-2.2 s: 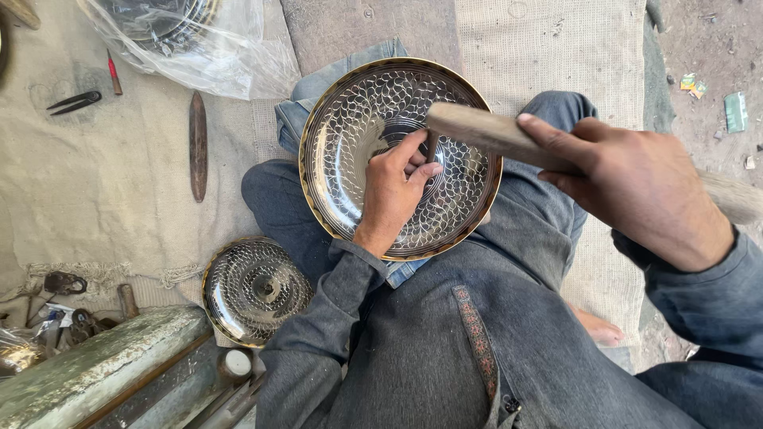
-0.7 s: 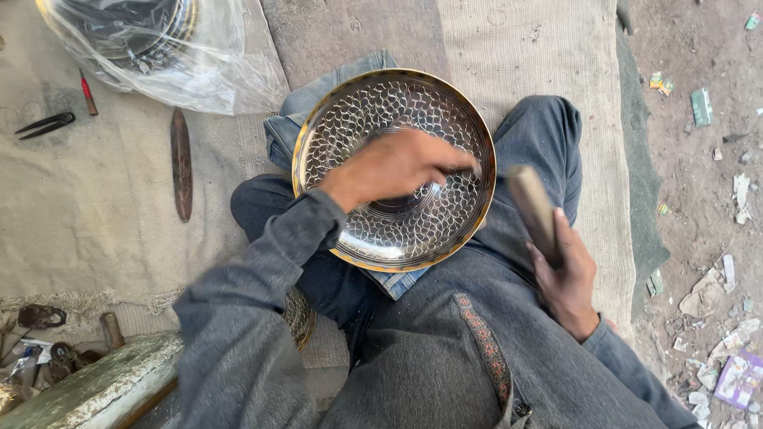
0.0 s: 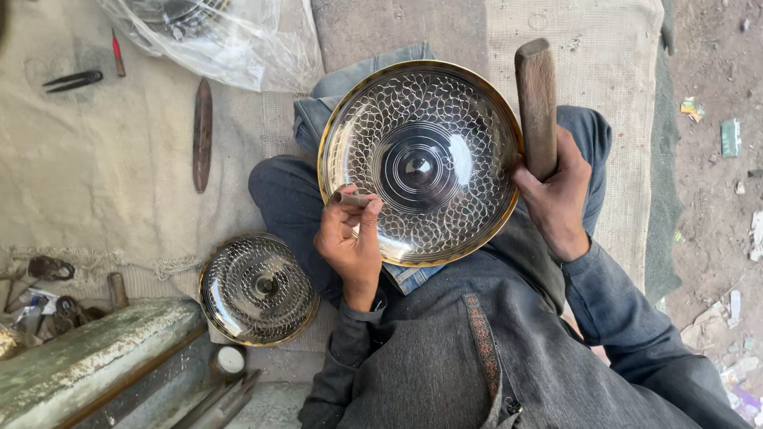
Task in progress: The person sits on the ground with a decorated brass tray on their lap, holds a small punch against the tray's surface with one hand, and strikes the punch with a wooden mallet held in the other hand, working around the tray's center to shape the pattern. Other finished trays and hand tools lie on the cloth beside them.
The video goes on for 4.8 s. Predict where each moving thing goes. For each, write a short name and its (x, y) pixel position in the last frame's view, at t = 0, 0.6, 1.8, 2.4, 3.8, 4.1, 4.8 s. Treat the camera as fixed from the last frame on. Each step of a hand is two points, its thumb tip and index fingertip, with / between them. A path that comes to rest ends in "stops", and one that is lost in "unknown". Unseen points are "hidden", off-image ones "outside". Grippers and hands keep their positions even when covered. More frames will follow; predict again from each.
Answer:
small metal punch: (355, 200) (337, 190) (400, 180) (443, 173) (376, 175) (331, 148) (411, 233)
long wooden mallet stick: (540, 137) (547, 138) (580, 132) (572, 189) (549, 144) (540, 156) (563, 97)
left hand: (377, 200)/(358, 189) (359, 189)/(337, 179) (424, 183)/(405, 183) (447, 189)/(450, 156) (400, 178)/(383, 171) (352, 151)/(332, 134) (428, 237)/(417, 223)
right hand: (521, 169)/(535, 123) (519, 166)/(532, 145) (506, 148)/(452, 119) (544, 216)/(535, 162) (498, 181)/(461, 120) (515, 192)/(527, 108) (526, 121)/(553, 90)

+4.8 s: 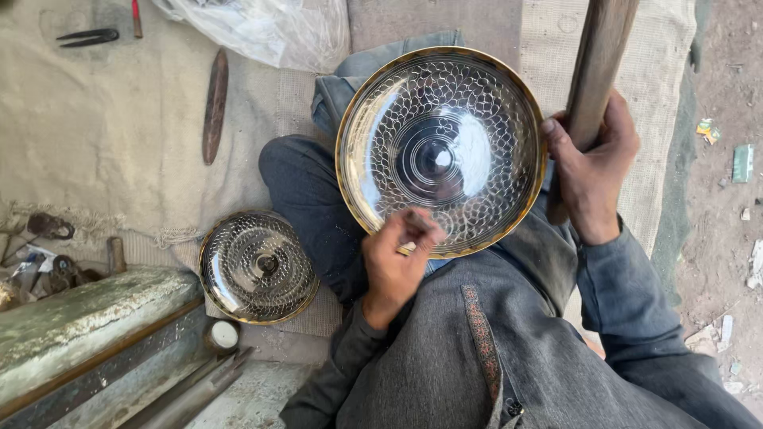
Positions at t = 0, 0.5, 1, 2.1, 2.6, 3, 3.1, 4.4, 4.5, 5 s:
small metal punch: (420, 224) (376, 186) (412, 169) (411, 170) (415, 163) (446, 158) (451, 164) (430, 158) (419, 161) (402, 167)
long wooden mallet stick: (589, 101) (561, 129) (565, 129) (537, 133) (550, 139) (573, 163) (587, 199) (570, 154) (573, 152) (580, 131)
left hand: (437, 230)/(427, 215) (401, 188)/(381, 174) (432, 173)/(417, 164) (432, 173)/(417, 169) (437, 176)/(419, 162) (451, 179)/(451, 146) (455, 182)/(461, 148) (444, 175)/(437, 152) (437, 175)/(425, 162) (427, 169)/(409, 169)
right hand: (548, 122)/(579, 93) (539, 170)/(559, 126) (541, 160)/(574, 99) (513, 168)/(484, 90) (508, 168)/(471, 108) (552, 199)/(555, 120) (559, 223)/(556, 160) (551, 188)/(544, 116) (537, 185)/(519, 127) (509, 145)/(462, 108)

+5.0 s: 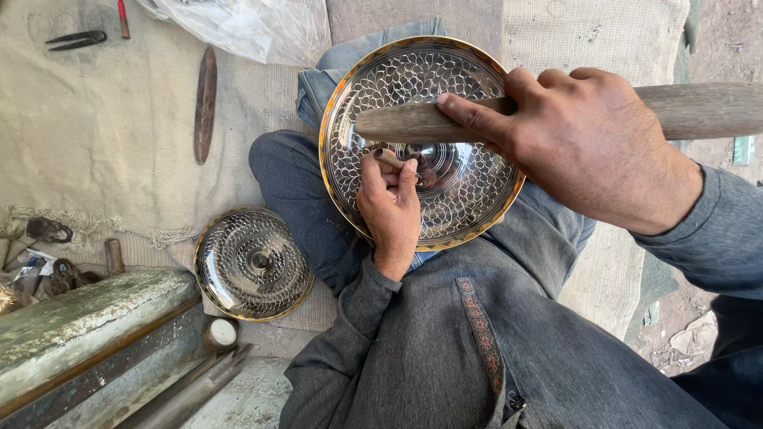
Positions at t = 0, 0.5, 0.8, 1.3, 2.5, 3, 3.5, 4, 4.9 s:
small metal punch: (390, 160) (396, 156) (409, 146) (451, 152) (458, 165) (416, 144) (391, 159) (391, 168) (413, 153)
long wooden mallet stick: (560, 117) (565, 124) (556, 115) (577, 188) (554, 219) (576, 127) (517, 115) (540, 111) (552, 127)
left hand: (415, 161)/(397, 162) (421, 159)/(403, 158) (429, 159)/(414, 146) (448, 172)/(458, 138) (448, 180)/(472, 158) (429, 164)/(421, 139) (416, 163)/(398, 163) (416, 169)/(395, 170) (431, 171)/(419, 152)
right hand: (491, 134)/(442, 97) (491, 137)/(436, 98) (496, 154)/(471, 86) (555, 214)/(555, 147) (534, 238)/(562, 191) (537, 156)/(513, 105) (471, 144)/(428, 98) (478, 139)/(431, 90) (509, 157)/(482, 90)

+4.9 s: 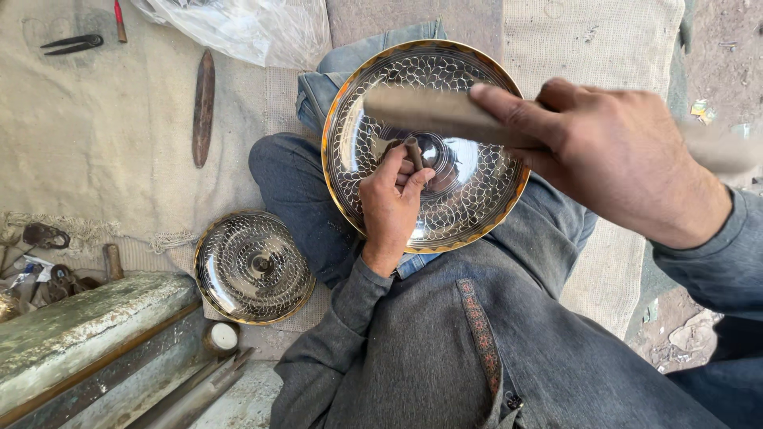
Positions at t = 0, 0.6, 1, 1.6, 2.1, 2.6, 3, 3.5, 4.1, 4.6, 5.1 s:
small metal punch: (414, 154) (460, 172) (461, 175) (456, 175) (441, 157) (406, 156) (387, 172) (360, 170) (382, 186) (431, 147) (475, 170)
long wooden mallet stick: (554, 127) (565, 218) (551, 237) (577, 218) (572, 186) (535, 120) (522, 107) (528, 135) (521, 185) (561, 174) (554, 229)
left hand: (432, 172)/(419, 153) (452, 190)/(469, 159) (454, 193)/(479, 173) (448, 190)/(472, 167) (441, 179)/(445, 145) (422, 171)/(411, 152) (411, 175)/(395, 176) (388, 171)/(369, 169) (403, 188)/(385, 180) (438, 169)/(443, 136) (461, 176)/(495, 162)
right hand: (512, 158)/(484, 91) (543, 234)/(572, 170) (532, 258)/(569, 211) (540, 231)/(582, 187) (547, 206)/(541, 150) (505, 160)/(473, 91) (468, 138)/(410, 110) (491, 162)/(454, 106) (505, 216)/(529, 162) (532, 200)/(572, 152) (533, 245)/(577, 209)

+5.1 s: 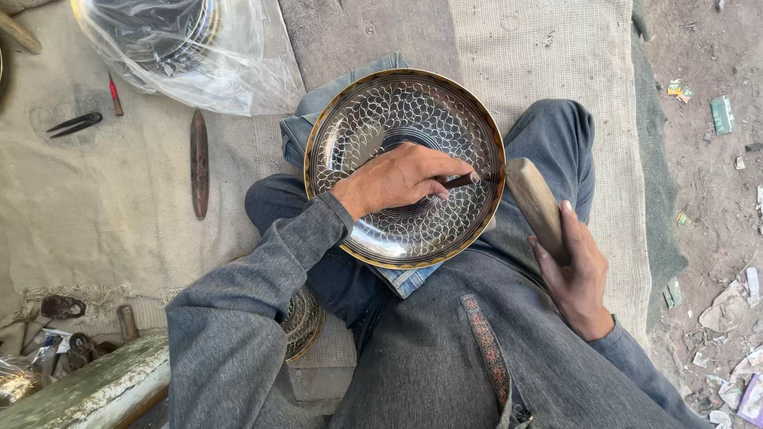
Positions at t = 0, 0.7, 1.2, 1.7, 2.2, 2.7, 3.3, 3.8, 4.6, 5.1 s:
small metal punch: (459, 181) (445, 166) (407, 163) (400, 172) (430, 164) (451, 175) (465, 202) (393, 138) (327, 206) (336, 204)
long wooden mallet stick: (548, 226) (563, 190) (554, 140) (563, 133) (582, 159) (576, 198) (562, 246) (555, 233) (548, 171) (514, 173)
left hand: (447, 189)/(476, 171) (444, 183)/(454, 150) (423, 177)/(409, 154) (422, 180)/(402, 166) (441, 183)/(433, 152) (450, 192)/(462, 157) (452, 208)/(481, 194) (406, 158)/(415, 125) (347, 204)/(327, 193) (358, 203)/(338, 193)
right hand: (532, 245)/(566, 204) (537, 218)/(558, 153) (510, 162)/(475, 116) (504, 149)/(459, 124) (544, 188)/(526, 130) (549, 216)/(578, 148) (541, 261)/(585, 222) (529, 249)/(574, 205) (519, 183)/(550, 152) (486, 208)/(501, 178)

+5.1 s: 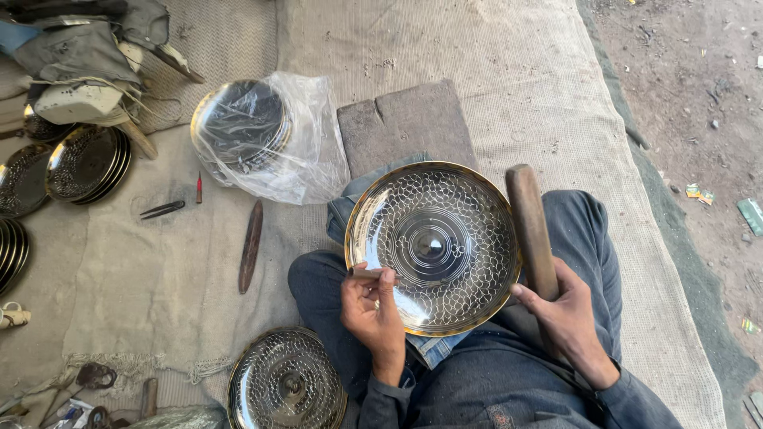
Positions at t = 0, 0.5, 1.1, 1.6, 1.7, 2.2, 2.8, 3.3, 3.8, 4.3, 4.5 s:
small metal punch: (368, 275) (378, 270) (413, 254) (418, 254) (425, 251) (469, 260) (470, 261) (423, 249) (405, 258) (409, 254) (416, 247)
long wooden mallet stick: (538, 256) (554, 229) (530, 216) (524, 207) (548, 217) (574, 294) (572, 293) (558, 230) (515, 202) (528, 196) (528, 200)
left hand: (388, 275)/(371, 265) (398, 271)/(383, 261) (431, 261)/(409, 242) (437, 264)/(415, 245) (439, 261)/(424, 241) (463, 274)/(481, 246) (465, 276)/(484, 249) (438, 261)/(424, 244) (426, 258)/(407, 254) (431, 257)/(416, 255) (436, 256)/(422, 245)
right hand: (512, 289)/(525, 261) (531, 258)/(554, 221) (525, 246)/(509, 181) (502, 230)/(458, 189) (527, 241)/(486, 208) (565, 316)/(574, 261) (569, 320)/(574, 265) (540, 260)/(509, 216) (480, 238)/(435, 191) (494, 223)/(436, 198) (508, 225)/(460, 192)

